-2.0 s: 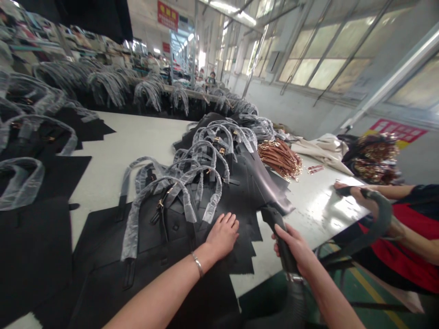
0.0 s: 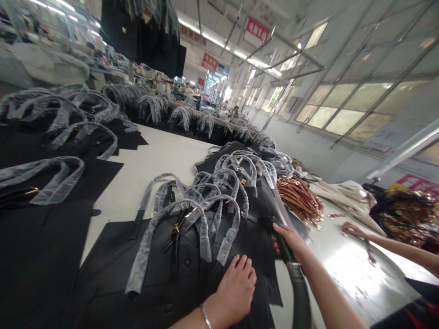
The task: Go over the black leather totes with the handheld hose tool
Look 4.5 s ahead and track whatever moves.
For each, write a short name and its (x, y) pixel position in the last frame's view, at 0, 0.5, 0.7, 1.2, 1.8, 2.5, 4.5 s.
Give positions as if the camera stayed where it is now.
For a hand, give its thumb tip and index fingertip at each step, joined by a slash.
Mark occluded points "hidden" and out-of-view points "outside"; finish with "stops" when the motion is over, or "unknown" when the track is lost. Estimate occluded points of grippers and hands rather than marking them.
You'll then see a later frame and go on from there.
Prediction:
black handheld hose tool: (280, 239) (284, 238) (284, 226) (278, 221) (291, 256) outside outside
black leather tote with wrapped handle: (168, 306) (168, 306) (168, 306) (168, 306) (168, 306) outside outside
left hand: (258, 288)/(256, 270) (258, 287)/(256, 269) (258, 287)/(256, 268) (257, 284)/(254, 269) (257, 287)/(255, 274) outside outside
right hand: (272, 222)/(276, 227) (275, 221)/(280, 226) (274, 212)/(278, 216) (267, 204)/(271, 207) (279, 246)/(280, 242) outside/(210, 293) outside/(119, 289)

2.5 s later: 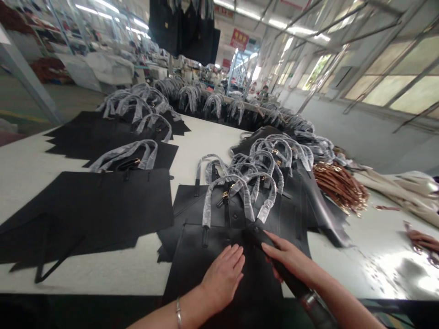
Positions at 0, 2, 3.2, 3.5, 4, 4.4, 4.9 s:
black handheld hose tool: (274, 256) (214, 232) (259, 257) (273, 276) (270, 288) (289, 296) (277, 279)
black leather tote with wrapped handle: (221, 279) (224, 267) (238, 274) (237, 299) (245, 306) stops
left hand: (243, 275)/(247, 258) (261, 291)/(268, 285) (233, 248)/(232, 247) (235, 255)/(236, 251) (248, 269)/(249, 269) (259, 281)/(255, 275) (256, 279)/(254, 275)
right hand: (262, 244)/(258, 231) (208, 239)/(209, 213) (263, 276)/(263, 248) (278, 307)/(269, 262) (273, 320)/(260, 270) (292, 327)/(282, 280) (281, 310)/(273, 266)

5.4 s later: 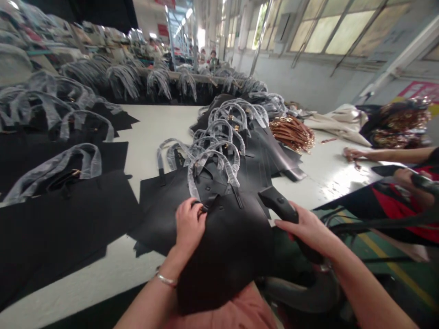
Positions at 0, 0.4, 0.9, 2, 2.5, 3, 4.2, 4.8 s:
black handheld hose tool: (281, 207) (310, 251) (289, 251) (271, 234) (292, 228) (290, 229) (265, 216) (276, 222)
black leather tote with wrapped handle: (225, 245) (207, 244) (196, 243) (189, 230) hidden hidden (79, 217) (79, 217)
left hand: (205, 213)/(205, 209) (176, 202)/(169, 203) (161, 206)/(152, 207) (173, 213)/(168, 206) unknown
right hand: (276, 222)/(276, 209) (302, 260)/(303, 244) (285, 266)/(281, 242) (272, 246)/(269, 235) (285, 236)/(286, 221) (284, 239)/(286, 225) (260, 226)/(261, 220) (268, 225)/(268, 220)

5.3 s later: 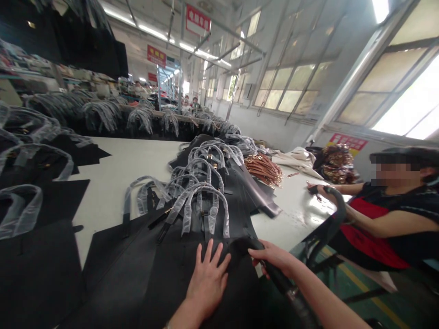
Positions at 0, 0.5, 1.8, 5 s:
black handheld hose tool: (257, 252) (265, 242) (204, 275) hidden
black leather tote with wrapped handle: (199, 283) (199, 283) (199, 283) (71, 321)
left hand: (222, 274)/(232, 255) (221, 272)/(233, 255) (210, 315)/(215, 309) (72, 239)/(69, 235)
right hand: (249, 251)/(250, 250) (254, 236)/(257, 238) (205, 297)/(199, 268) unknown

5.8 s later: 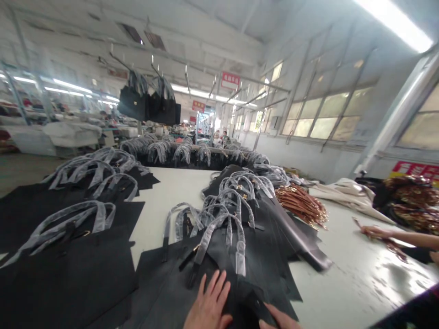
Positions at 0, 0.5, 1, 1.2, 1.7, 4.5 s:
black handheld hose tool: hidden (257, 303) (293, 316) (279, 298) (258, 297) (330, 275)
black leather tote with wrapped handle: (213, 306) (213, 306) (213, 306) (213, 306) (213, 306) (288, 309)
left hand: (224, 309)/(230, 282) (237, 323)/(228, 285) (237, 322)/(240, 290) (238, 323)/(240, 290) (240, 324)/(236, 300) (227, 278)/(226, 281)

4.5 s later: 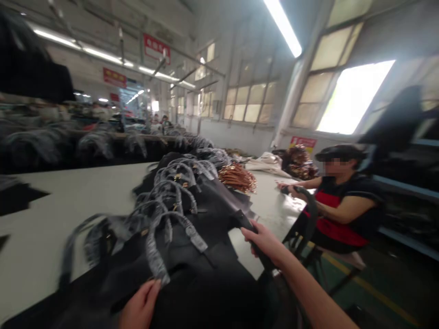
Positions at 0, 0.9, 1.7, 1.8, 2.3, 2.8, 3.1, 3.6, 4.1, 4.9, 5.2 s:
black handheld hose tool: (251, 233) (181, 303) outside outside (208, 288) (201, 302) (194, 314) (178, 320) (202, 293) stops
black leather tote with wrapped handle: (206, 292) outside (199, 328) (199, 326) outside outside outside outside outside outside outside
left hand: (164, 281)/(165, 284) (158, 282)/(159, 297) outside outside (108, 327)/(116, 303) (157, 283)/(162, 276) (161, 302)/(164, 280) (161, 302)/(154, 284) (151, 281)/(155, 285) (154, 294)/(152, 288) (160, 327)/(160, 313)
right hand: (244, 229)/(242, 226) (177, 314)/(179, 288) outside outside (202, 310)/(209, 278) unknown

